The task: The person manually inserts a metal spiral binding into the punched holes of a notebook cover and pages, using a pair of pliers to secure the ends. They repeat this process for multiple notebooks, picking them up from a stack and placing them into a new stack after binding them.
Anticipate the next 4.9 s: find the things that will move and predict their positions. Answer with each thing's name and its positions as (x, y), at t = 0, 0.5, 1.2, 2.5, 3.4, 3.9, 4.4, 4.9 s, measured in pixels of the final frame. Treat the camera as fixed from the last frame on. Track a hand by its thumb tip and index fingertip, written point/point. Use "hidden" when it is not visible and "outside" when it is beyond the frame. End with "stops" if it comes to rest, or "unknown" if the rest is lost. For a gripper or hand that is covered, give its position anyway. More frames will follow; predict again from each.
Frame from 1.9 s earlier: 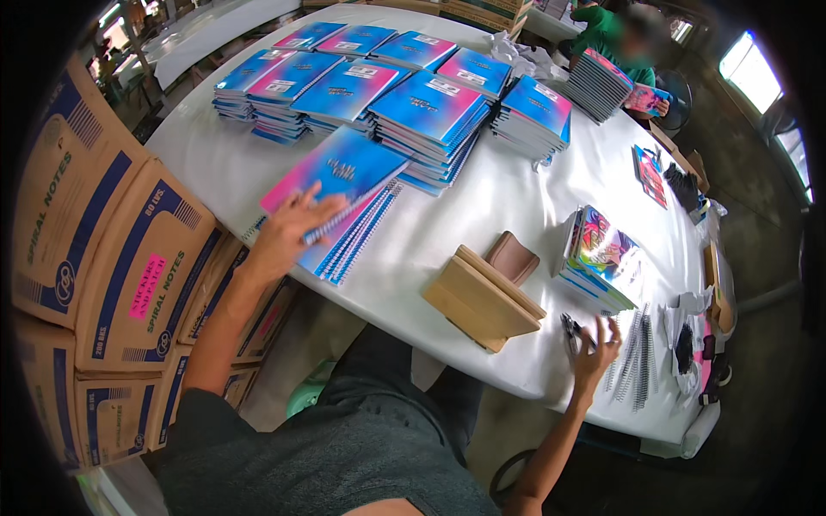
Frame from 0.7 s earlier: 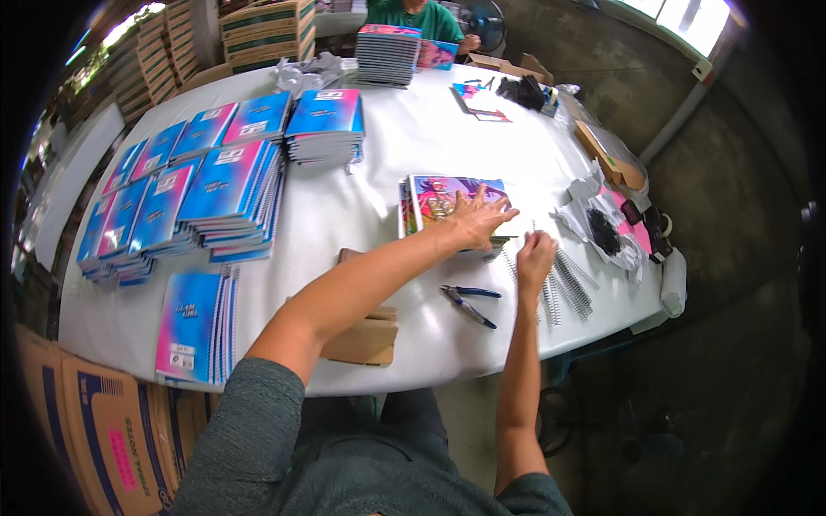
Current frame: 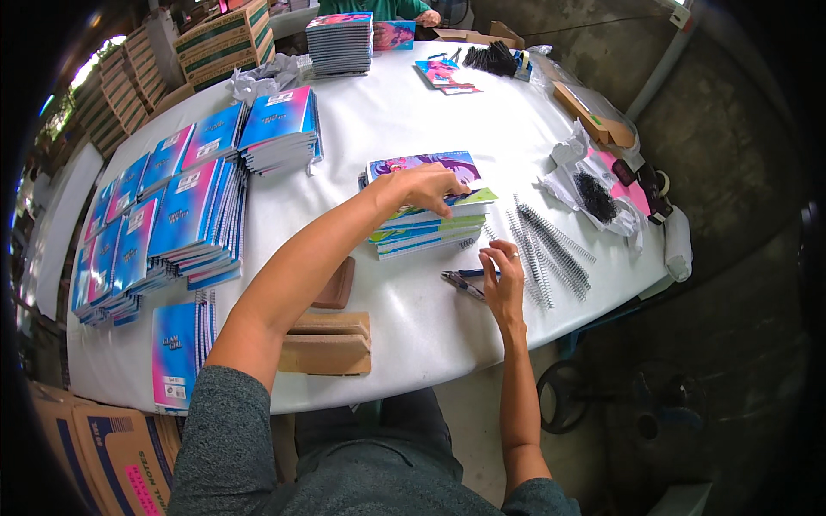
blue and pink notebook with girl cover: (429, 183) (426, 181) (427, 185) (402, 179) (327, 318) (318, 324) stops
metal spiral coil: (501, 258) (501, 258) (501, 258) (501, 258) (501, 258) (497, 247) (425, 277) (422, 309)
left hand: (442, 217)/(469, 189) (442, 211)/(471, 187) (447, 211)/(468, 179) (320, 188)/(270, 144) (298, 347)/(263, 295) (250, 355)/(206, 297) (386, 330)/(384, 272) unknown
right hand: (482, 257)/(484, 252) (480, 219)/(476, 220) (466, 197)/(462, 191) (453, 233)/(458, 199) (368, 350)/(383, 295) (496, 238)/(497, 223) (450, 284)/(432, 264) (426, 315)/(416, 302)

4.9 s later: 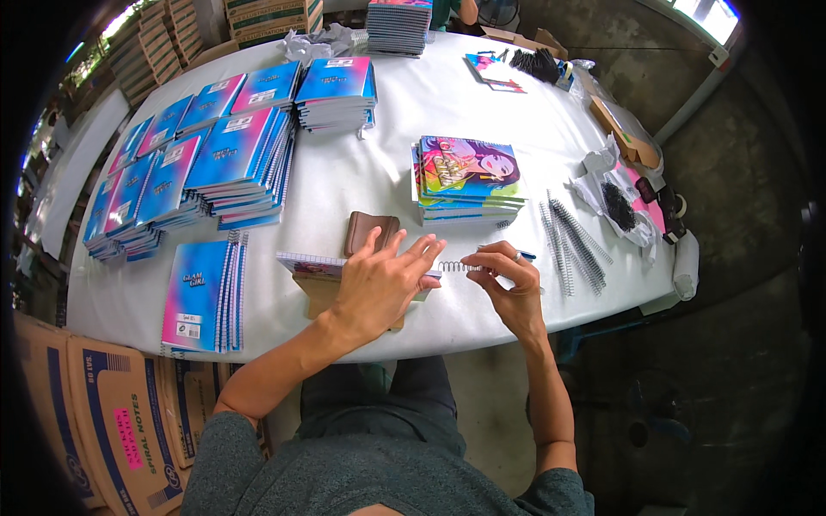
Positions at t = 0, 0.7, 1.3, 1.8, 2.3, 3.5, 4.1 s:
blue and pink notebook with girl cover: (354, 272) (356, 273) (358, 275) (360, 273) (366, 270) (372, 272) (373, 269)
brown rubber pad: (370, 233) (370, 233) (371, 235) (463, 260) (441, 254) (348, 248) (328, 243)
metal spiral coil: (470, 267) (463, 275) (453, 289) (470, 275) (463, 272) (367, 262) (347, 261)
right hand: (470, 276)/(465, 260) (467, 285)/(465, 267) (391, 252)/(379, 239) (494, 264)/(452, 261) (484, 250)/(444, 248) (388, 245)/(379, 246) (359, 238)/(354, 244)

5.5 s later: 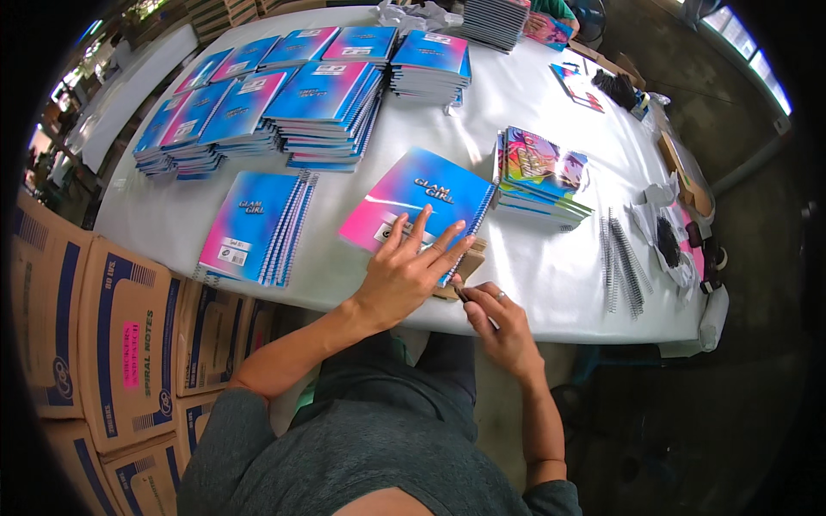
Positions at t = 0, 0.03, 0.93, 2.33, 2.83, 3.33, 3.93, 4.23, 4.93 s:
blue and pink notebook with girl cover: (418, 213) (416, 212) (262, 176) (241, 222) stops
blue and pink notebook with girl cover: (543, 164) (543, 164) (543, 164) (501, 193) (434, 233) (435, 231) (435, 231) (431, 232) (426, 235)
blue-handled pliers: (470, 304) (466, 312) (562, 257) stops
metal spiral coil: (470, 235) (468, 235) (225, 155) hidden hidden hidden hidden hidden hidden
metal spiral coil: hidden hidden hidden hidden hidden (610, 232) (586, 211) (538, 245) (515, 263)
left hand: (447, 274)/(465, 235) (446, 274)/(465, 236) (168, 199)/(196, 135) (441, 177)/(452, 154) (383, 231)/(370, 174) (343, 202)/(300, 138) (487, 239)/(501, 171) (493, 256)/(511, 215) (502, 275)/(525, 233)
right hand: (463, 314)/(462, 302) (462, 317)/(457, 309) (286, 224)/(293, 155) (523, 250)/(544, 231) (471, 293)/(483, 255) (604, 230)/(610, 232) (581, 219)/(575, 194) (520, 249)/(522, 233) (526, 263)/(523, 259)

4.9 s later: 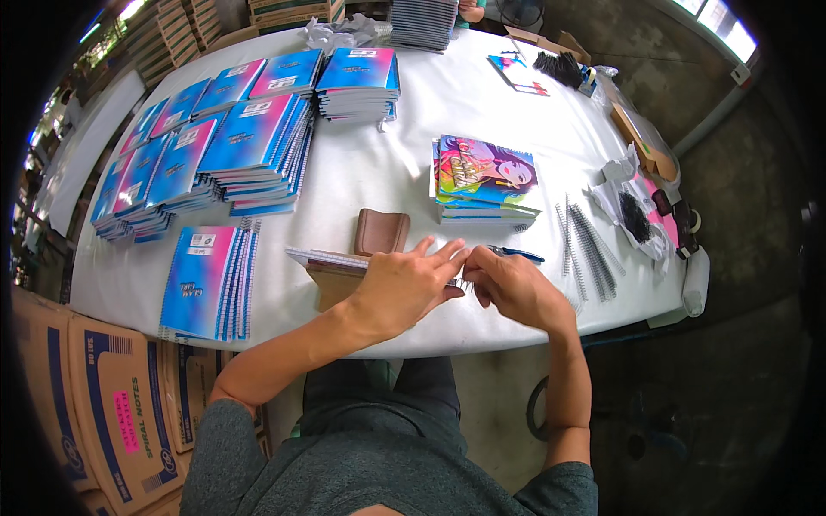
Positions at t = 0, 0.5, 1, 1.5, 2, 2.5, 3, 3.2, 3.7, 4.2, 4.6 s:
blue and pink notebook with girl cover: (368, 270) (366, 268) (370, 267) (375, 265) (371, 267) (378, 270) (374, 267) (374, 264) (373, 264) (337, 226) (355, 246)
blue-handled pliers: (515, 255) (515, 255) (515, 255) (515, 255) (515, 255) (515, 255) (515, 255) (515, 255) (515, 255) (509, 259) (419, 341)
brown rubber pad: (382, 233) (400, 234) (462, 252) (448, 247) (428, 240) (418, 235) (378, 238) (365, 236) (359, 233) hidden hidden
metal spiral coil: (465, 283) (474, 287) (490, 273) (491, 282) (463, 266) (428, 260) (386, 255) (374, 252) (372, 250) (375, 243) (406, 261)
left hand: (453, 297)/(469, 249) (458, 299)/(475, 244) (444, 284)/(448, 199) (428, 281)/(427, 196) (405, 276)/(396, 189) (381, 272)/(364, 189) (338, 261)/(282, 193) (335, 257)/(279, 193) (325, 256)/(309, 200) (353, 319)/(351, 218) (395, 304)/(396, 258)
right hand: (476, 280)/(472, 277) (411, 257)/(394, 230) (476, 262)/(452, 258) (491, 253)/(451, 248) (446, 243)/(421, 241) (478, 218)/(414, 232) (388, 233)/(381, 237) (397, 225)/(373, 231) (366, 227)/(364, 229) (509, 275)/(517, 249) (419, 341)/(421, 310)

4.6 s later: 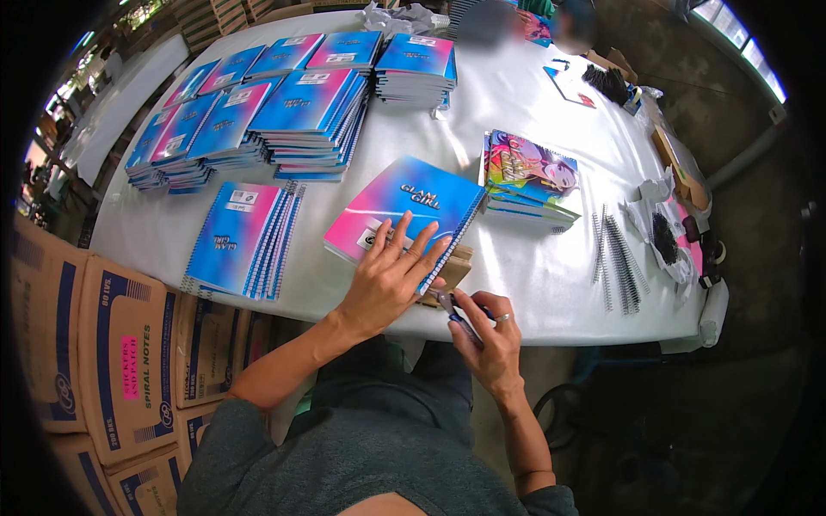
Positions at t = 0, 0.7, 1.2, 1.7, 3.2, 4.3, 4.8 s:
blue and pink notebook with girl cover: (405, 219) (365, 188) (232, 234) stops
blue and pink notebook with girl cover: (533, 165) (533, 165) (533, 165) (552, 173) (425, 246) (418, 241) (414, 247)
blue-handled pliers: (460, 317) (485, 278) (536, 256) stops
metal spiral coil: (453, 241) (365, 175) hidden hidden hidden hidden hidden
metal spiral coil: hidden hidden hidden hidden (602, 243) (511, 259) (507, 274)
left hand: (435, 282)/(445, 235) (348, 208)/(338, 157) (253, 321)/(254, 253) (382, 206)/(395, 154) (345, 226)/(316, 167) (487, 266)/(506, 223) (498, 287)/(515, 244)
right hand: (453, 321)/(462, 290) (496, 283)/(489, 268) (581, 204)/(586, 197) (591, 186)/(598, 202) (597, 237)/(597, 236) (516, 274)/(511, 262) (515, 278)/(515, 280)

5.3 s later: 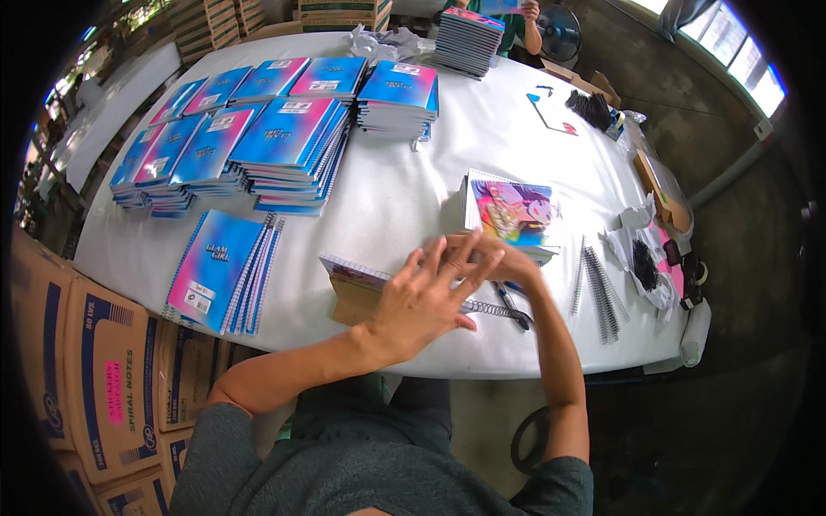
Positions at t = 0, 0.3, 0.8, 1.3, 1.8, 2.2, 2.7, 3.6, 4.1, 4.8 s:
blue and pink notebook with girl cover: (387, 284) (392, 288) (396, 285) (409, 288) (411, 285) (402, 280) (419, 277) (390, 263) (371, 237) (214, 248)
blue-handled pliers: (511, 306) (511, 306) (511, 306) (511, 306) (511, 306) (511, 306) (511, 306) (433, 357) (478, 311) (448, 319)
brown rubber pad: (445, 252) (490, 285) (485, 279) (446, 270) (404, 258) (385, 254) (411, 249) (403, 251) stops
metal spiral coil: (496, 310) (483, 303) (495, 308) (466, 291) (431, 276) (398, 271) (414, 267) (437, 287) (364, 229) hidden
left hand: (469, 326)/(492, 251) (453, 313)/(472, 231) (434, 305)/(447, 218) (411, 293)/(412, 208) (380, 280)/(353, 193) (356, 272)/(297, 193) (367, 253)/(392, 235) (420, 320)/(429, 280) (342, 260)/(340, 213) (129, 218)/(168, 175)
right hand: (455, 269)/(446, 255) (524, 297)/(481, 286) (501, 283)/(468, 274) (497, 268)/(462, 267) (426, 260)/(413, 257) (419, 252)/(403, 257) (407, 268)/(398, 246) (425, 364)/(439, 331) (477, 315)/(477, 301) (228, 271)/(202, 240)

